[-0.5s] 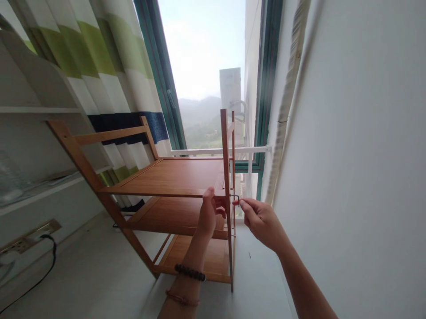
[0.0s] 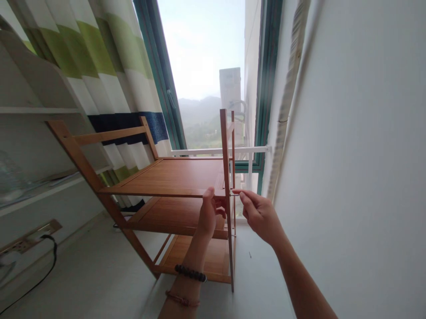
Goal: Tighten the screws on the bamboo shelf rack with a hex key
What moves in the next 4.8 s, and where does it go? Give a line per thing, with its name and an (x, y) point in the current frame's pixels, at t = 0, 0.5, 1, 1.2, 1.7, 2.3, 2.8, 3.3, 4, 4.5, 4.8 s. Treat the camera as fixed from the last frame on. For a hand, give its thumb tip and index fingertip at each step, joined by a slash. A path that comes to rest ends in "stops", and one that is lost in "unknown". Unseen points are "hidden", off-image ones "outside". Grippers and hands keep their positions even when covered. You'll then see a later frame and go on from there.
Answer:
L-shaped metal hex key: (235, 194) (237, 194) (235, 195) (233, 193) (253, 249) (254, 287) stops
small dark metal screw: (251, 256) (251, 256) (251, 256) (251, 256) (251, 256) (251, 256) (253, 255) (229, 224) (219, 213) stops
left hand: (212, 188)/(231, 196) (212, 187)/(230, 195) (213, 188)/(230, 198) (212, 188)/(230, 197) (218, 215)/(221, 227) (202, 296)/(200, 288) (199, 312)/(193, 295) (217, 252)/(220, 245) (229, 238)/(232, 234) (234, 241)/(233, 235) (233, 240)/(233, 234)
right hand: (242, 197)/(232, 195) (244, 190)/(233, 185) (238, 200)/(232, 200) (235, 195)/(230, 199) (248, 235)/(248, 243) (254, 278)/(255, 267) (256, 274)/(259, 266) (241, 242)/(239, 234) (241, 237)/(238, 235) stops

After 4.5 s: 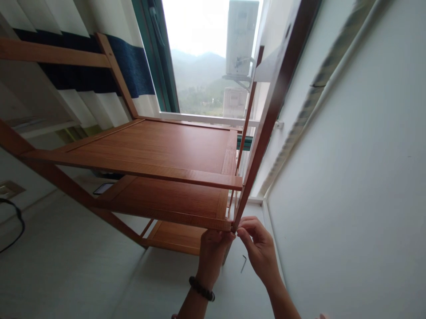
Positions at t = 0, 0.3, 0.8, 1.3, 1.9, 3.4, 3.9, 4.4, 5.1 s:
small dark metal screw: hidden hidden hidden (243, 235) (245, 234) (241, 231) (238, 230) (231, 226) (231, 226)
left hand: (235, 232)/(233, 224) (234, 232)/(233, 223) (233, 233)/(232, 223) (231, 234)/(232, 222) (229, 231)/(231, 223) (237, 229)/(219, 209) stops

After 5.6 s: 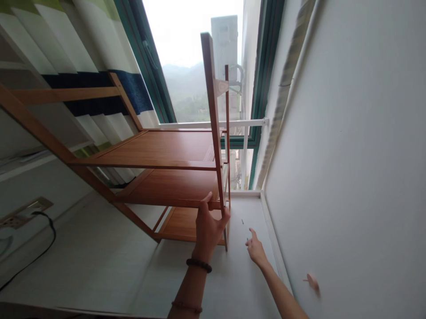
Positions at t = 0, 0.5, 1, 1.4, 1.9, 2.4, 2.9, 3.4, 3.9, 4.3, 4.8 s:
L-shaped metal hex key: (248, 243) (233, 205) (235, 202) (232, 206) stops
left hand: (226, 210)/(212, 194) (225, 210)/(211, 196) (225, 211)/(216, 200) (225, 211)/(219, 202) (227, 210)/(223, 202) stops
right hand: (251, 242)/(246, 234) (239, 202)/(235, 197) (241, 205)/(242, 202) (239, 208)/(238, 204) (239, 209)/(238, 205) (239, 210)/(235, 205) (240, 204)/(237, 199) (240, 208)/(239, 206) (240, 207)/(239, 209) (242, 211)/(238, 209) (243, 207)/(241, 202)

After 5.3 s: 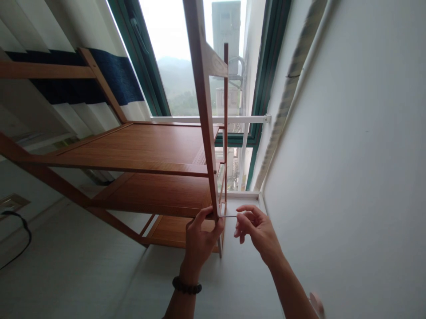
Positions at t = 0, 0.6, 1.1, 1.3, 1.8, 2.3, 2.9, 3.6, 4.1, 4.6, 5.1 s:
right hand: (239, 217)/(237, 219) (240, 214)/(237, 212) (238, 214)/(238, 235) (239, 225)/(237, 215) (240, 212)/(239, 213) (238, 213)/(239, 235) (239, 210)/(236, 220) (238, 217)/(235, 221) (239, 217)/(239, 217) (239, 216)/(236, 224) (239, 218)/(236, 210)

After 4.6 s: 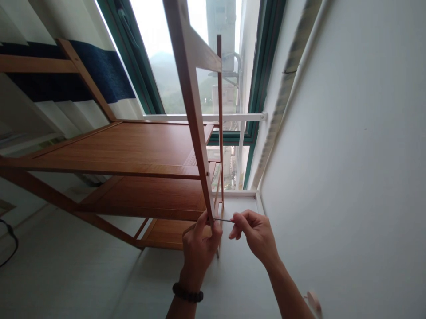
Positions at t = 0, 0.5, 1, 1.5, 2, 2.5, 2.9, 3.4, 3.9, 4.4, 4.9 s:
right hand: (235, 218)/(233, 226) (236, 219)/(233, 212) (235, 223)/(231, 216) (236, 212)/(232, 216) (235, 215)/(233, 238) (236, 216)/(232, 223) (235, 222)/(233, 216) (236, 229)/(232, 214) (236, 214)/(234, 214) (236, 218)/(234, 216) (235, 227)/(232, 216)

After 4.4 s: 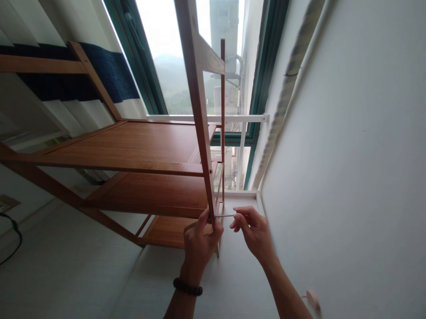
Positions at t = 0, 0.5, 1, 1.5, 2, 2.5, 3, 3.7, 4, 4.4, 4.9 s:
left hand: (216, 220)/(215, 209) (217, 221)/(215, 209) (216, 220)/(214, 210) (217, 222)/(204, 202) (217, 222)/(210, 208) stops
right hand: (236, 216)/(235, 215) (236, 225)/(233, 214) (236, 214)/(232, 223) (236, 220)/(233, 208) (235, 215)/(233, 235) (236, 226)/(233, 216) (237, 216)/(235, 209) (237, 225)/(234, 216) (236, 220)/(233, 219) (237, 215)/(235, 210) (236, 212)/(236, 235)

